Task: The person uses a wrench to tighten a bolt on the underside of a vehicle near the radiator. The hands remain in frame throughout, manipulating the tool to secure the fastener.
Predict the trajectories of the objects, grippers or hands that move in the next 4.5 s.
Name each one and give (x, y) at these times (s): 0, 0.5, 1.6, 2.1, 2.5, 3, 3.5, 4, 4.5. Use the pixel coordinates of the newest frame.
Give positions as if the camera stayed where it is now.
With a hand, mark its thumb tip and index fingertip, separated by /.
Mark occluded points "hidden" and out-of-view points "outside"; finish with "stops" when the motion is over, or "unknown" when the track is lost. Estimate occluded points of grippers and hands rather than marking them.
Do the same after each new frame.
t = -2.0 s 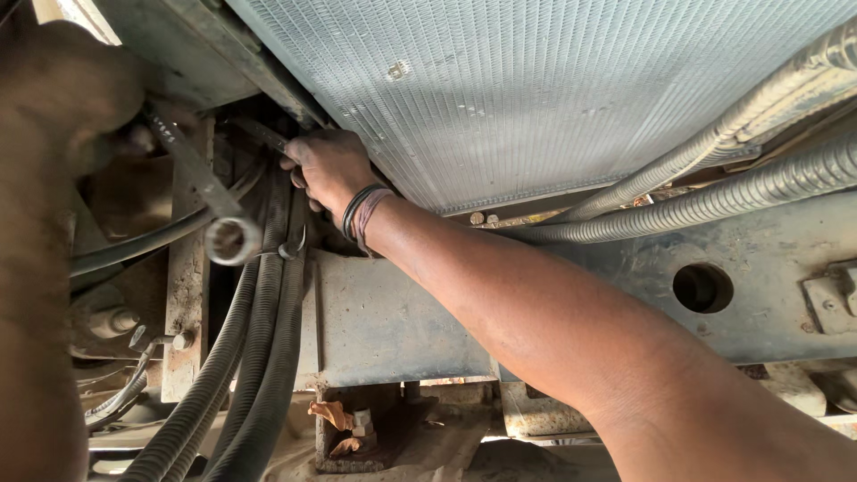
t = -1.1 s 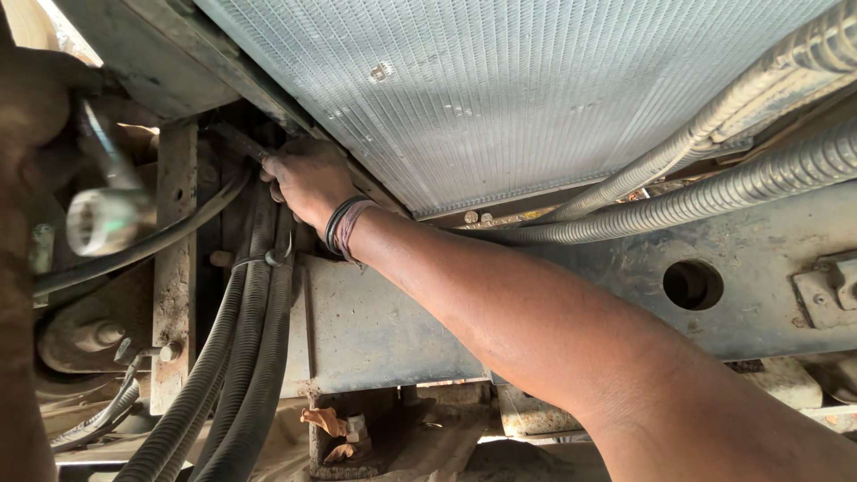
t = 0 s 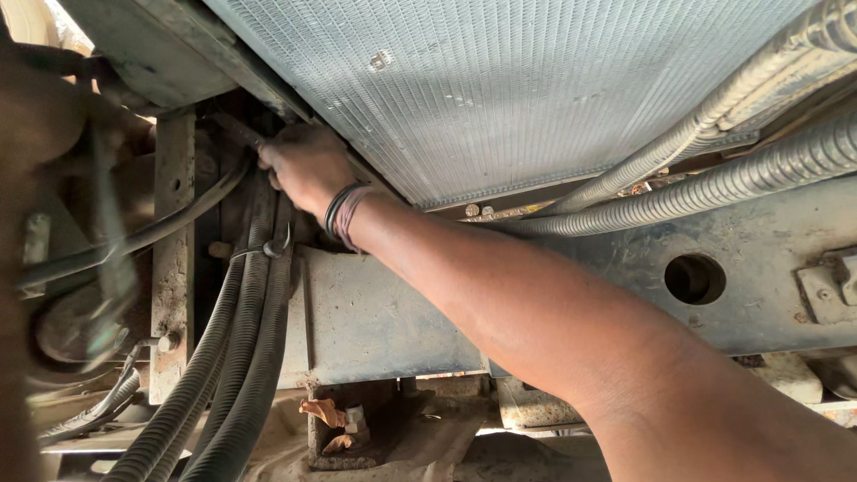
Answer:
double-ended ring spanner: (104, 187) (88, 200) (43, 188) (153, 122) (56, 196) (168, 132) (86, 194) (204, 140) (117, 159)
left hand: (118, 71)/(115, 78) (102, 72)/(105, 78) (125, 69)/(119, 76) (137, 68)/(122, 63) (131, 88)/(106, 71) (145, 80)/(112, 51) (58, 98)/(65, 77) (145, 92)/(142, 87) (74, 80)/(105, 88)

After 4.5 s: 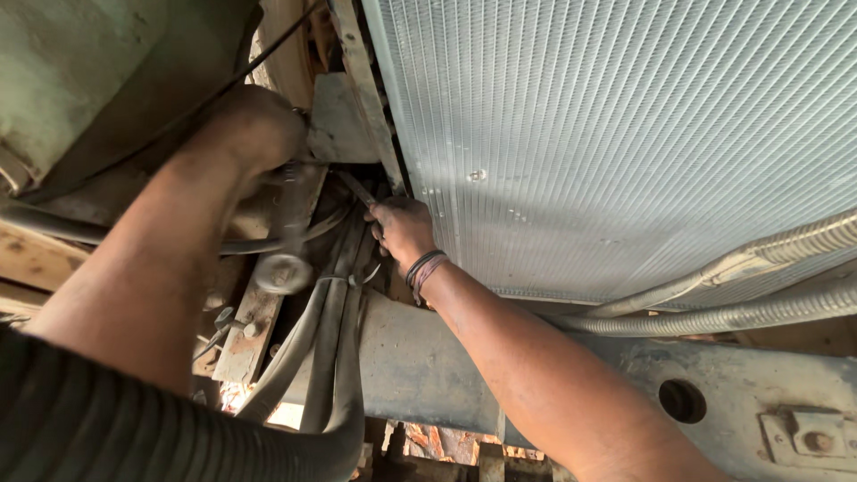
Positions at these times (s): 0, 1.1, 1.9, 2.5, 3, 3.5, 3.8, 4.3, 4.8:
double-ended ring spanner: (291, 187) (309, 201) (325, 190) (250, 215) (317, 200) (250, 215) (274, 198) (310, 217) (290, 226)
left hand: (297, 136)/(306, 143) (315, 149)/(301, 140) (316, 133)/(319, 136) (282, 179)/(281, 151) (303, 132)/(295, 130) (279, 161)/(291, 138) (283, 135)/(274, 143) (305, 144)/(309, 138) (304, 176)/(282, 153)

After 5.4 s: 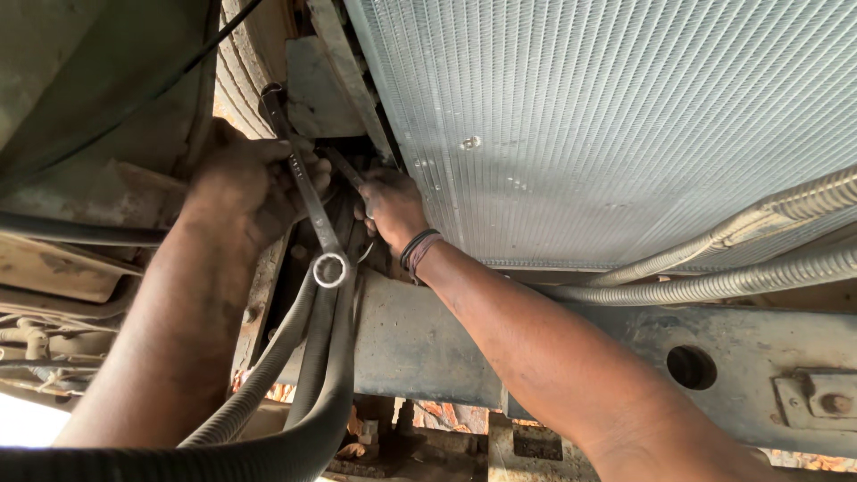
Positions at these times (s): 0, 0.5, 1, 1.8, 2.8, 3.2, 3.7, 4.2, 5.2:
double-ended ring spanner: (303, 182) (299, 189) (307, 189) (312, 186) (377, 231) (389, 238) (402, 242) (396, 234) (341, 187)
left hand: (274, 141)/(296, 147) (266, 142)/(354, 174) (291, 132)/(364, 160) (280, 133)/(360, 157) (339, 169)/(363, 170) (357, 174)/(368, 179) (347, 167)/(352, 178) (362, 212)/(354, 173) (373, 223)/(366, 203)
right hand: (365, 184)/(358, 186) (367, 179)/(359, 189) (367, 185)/(361, 180) (370, 200)/(378, 201) (377, 191)/(380, 197) (383, 191)/(381, 191) (369, 208)/(382, 211) (368, 204)/(378, 215) (290, 136)/(313, 152)

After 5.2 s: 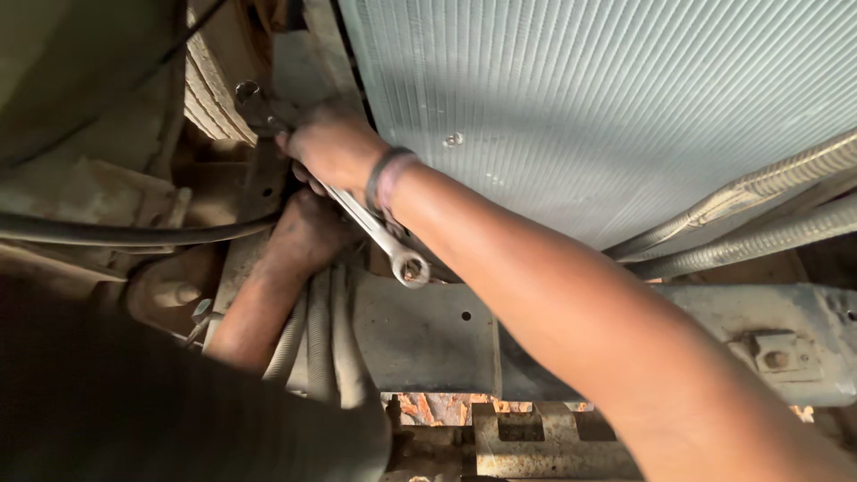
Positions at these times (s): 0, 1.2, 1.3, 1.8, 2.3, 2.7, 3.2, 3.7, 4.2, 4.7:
double-ended ring spanner: (329, 187) (197, 215) (209, 207) (305, 159) (259, 185) (205, 204) (202, 205) hidden hidden hidden
open-ended wrench: hidden (330, 174) (333, 174) (334, 174) (336, 175) (337, 176) (340, 178) (349, 178) stops
left hand: (360, 224)/(351, 204) (365, 221)/(355, 184) (367, 221)/(356, 182) (366, 219)/(349, 180) (357, 214)/(344, 180) (369, 217)/(362, 182) (371, 214)/(366, 181) (367, 217)/(364, 185) stops
right hand: (277, 137)/(299, 153) (195, 182)/(204, 190) (202, 180)/(210, 187) (287, 125)/(282, 153) (258, 175)/(258, 186) (210, 195)/(216, 203) (198, 196)/(201, 208) (202, 204)/(205, 222) (210, 206)/(209, 225) (215, 203)/(215, 222)

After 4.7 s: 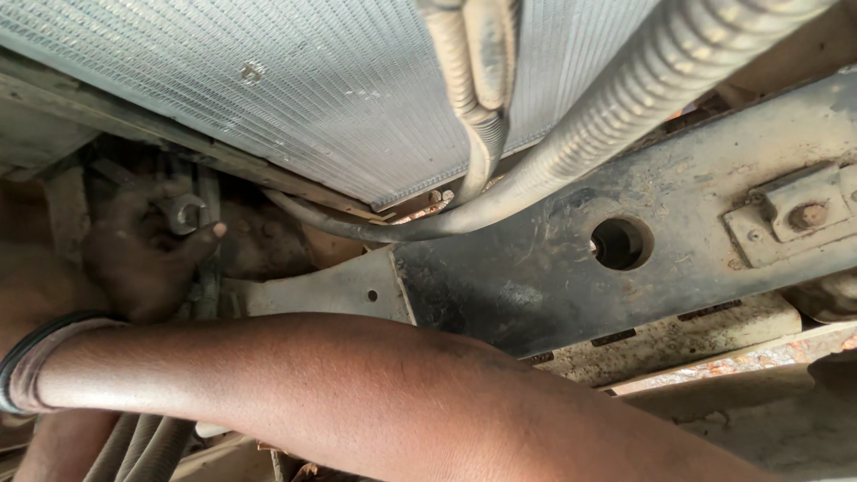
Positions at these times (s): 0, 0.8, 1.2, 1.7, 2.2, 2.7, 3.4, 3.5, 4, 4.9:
double-ended ring spanner: hidden hidden hidden hidden outside (40, 199) (13, 264) outside (24, 226) (6, 267)
open-ended wrench: (147, 191) (162, 195) (178, 200) (169, 199) (168, 196) (167, 193) (165, 189) (165, 188) hidden hidden
left hand: (217, 229)/(184, 194) (208, 220)/(186, 208) (227, 220)/(196, 206) (221, 213)/(187, 194) (220, 210)/(186, 187) (201, 213)/(184, 198) (210, 210)/(181, 185) (217, 209)/(182, 176) (101, 181)/(123, 199) (138, 171)/(120, 178)
right hand: outside/(2, 324) outside outside outside outside/(3, 308) outside/(38, 199) (5, 258)/(42, 259) outside/(1, 290) (6, 203)/(47, 238) outside/(40, 276)

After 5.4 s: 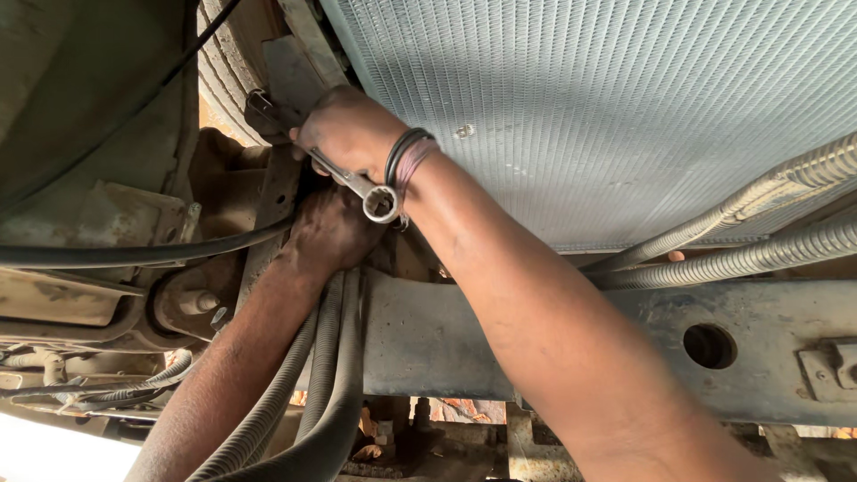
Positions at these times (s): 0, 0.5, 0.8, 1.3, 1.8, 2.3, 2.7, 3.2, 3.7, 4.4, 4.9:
double-ended ring spanner: (317, 154) (235, 212) (280, 179) (303, 164) (245, 202) (321, 142) (291, 173) (244, 208) (314, 153) (246, 207) (255, 201)
left hand: (389, 209)/(378, 195) (377, 202)/(369, 177) (334, 160)/(328, 169) (377, 199)/(368, 193) (368, 180)/(365, 173) (386, 206)/(375, 193) (369, 205)/(352, 194) (381, 212)/(367, 187) (389, 203)/(383, 187) (381, 211)/(368, 188) (374, 198)/(370, 176)
right hand: (289, 134)/(300, 147) (213, 200)/(245, 216) (257, 157)/(277, 182) (292, 141)/(294, 164) (229, 180)/(256, 189) (299, 126)/(310, 156) (278, 148)/(281, 182) (230, 191)/(249, 204) (297, 135)/(298, 164) (237, 194)/(255, 205) (236, 204)/(249, 185)

